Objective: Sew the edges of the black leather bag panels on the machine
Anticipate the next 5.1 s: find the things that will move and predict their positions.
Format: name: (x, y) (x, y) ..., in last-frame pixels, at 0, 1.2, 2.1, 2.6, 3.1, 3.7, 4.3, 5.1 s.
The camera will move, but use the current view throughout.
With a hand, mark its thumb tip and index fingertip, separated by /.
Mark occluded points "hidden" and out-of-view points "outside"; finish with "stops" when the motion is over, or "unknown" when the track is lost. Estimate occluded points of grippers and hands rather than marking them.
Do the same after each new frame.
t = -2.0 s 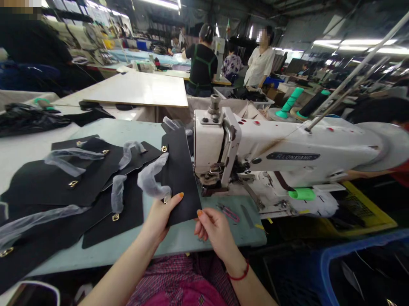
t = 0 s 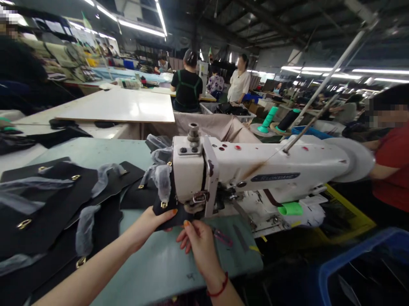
black leather panel with wrapped handle: (166, 191) (161, 193) (158, 188) (145, 186) (134, 226) (142, 240) stops
black leather panel with wrapped handle: (139, 196) (139, 196) (139, 196) (139, 196) (139, 196) (139, 196) (151, 190) (154, 162)
pink thread snips: (222, 237) (222, 237) (222, 237) (222, 237) (222, 237) (212, 238) (227, 238) (178, 221)
left hand: (178, 210)/(178, 214) (175, 207)/(175, 205) (172, 210)/(173, 205) (172, 216)/(173, 216) (181, 232)/(178, 223) (203, 265)/(207, 260) (166, 204)/(174, 197) (137, 166)/(136, 170)
right hand: (187, 220)/(181, 233) (186, 214)/(175, 230) (185, 213)/(175, 232) (185, 215)/(181, 234) (190, 215)/(193, 237) (212, 227)/(209, 234) (231, 242)/(227, 239) (181, 227)/(181, 234)

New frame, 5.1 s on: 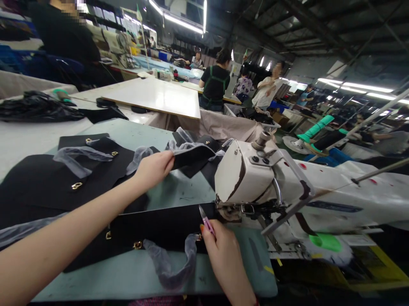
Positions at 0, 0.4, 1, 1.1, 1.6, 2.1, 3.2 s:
black leather panel with wrapped handle: (188, 156) (225, 112) hidden hidden hidden hidden hidden
pink thread snips: (206, 223) (224, 234) (245, 248) stops
left hand: (173, 158)/(170, 161) (203, 118)/(205, 115) (169, 293)/(182, 269) (176, 271)/(183, 247) (184, 240)/(188, 233) (182, 229)/(187, 222) (192, 224)/(191, 208)

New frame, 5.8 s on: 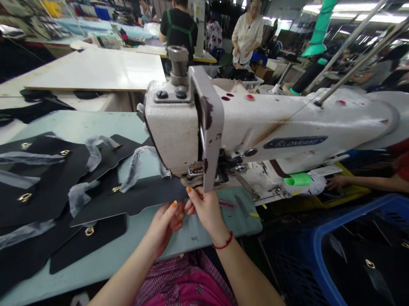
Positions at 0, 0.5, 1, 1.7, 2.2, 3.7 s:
black leather panel with wrapped handle: (134, 197) (132, 197) (134, 203) (145, 194) (142, 198) (151, 247)
left hand: (179, 204)/(183, 211) (182, 191)/(175, 208) (186, 193)/(182, 207) (184, 185)/(179, 199) (184, 184)/(180, 195) unknown
right hand: (188, 187)/(188, 204) (190, 190)/(188, 204) (191, 192)/(189, 203) (189, 196)/(186, 206) (186, 209)/(183, 217) (181, 195)/(184, 211)

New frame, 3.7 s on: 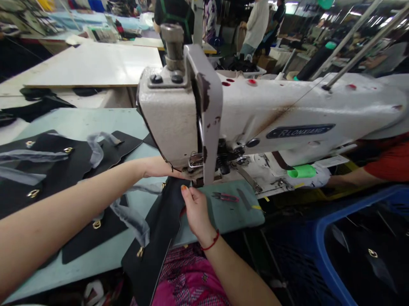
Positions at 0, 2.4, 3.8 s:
black leather panel with wrapped handle: (157, 238) (195, 241) (186, 230)
right hand: (184, 189)/(187, 204) (198, 223)/(197, 229) (194, 208)/(195, 219)

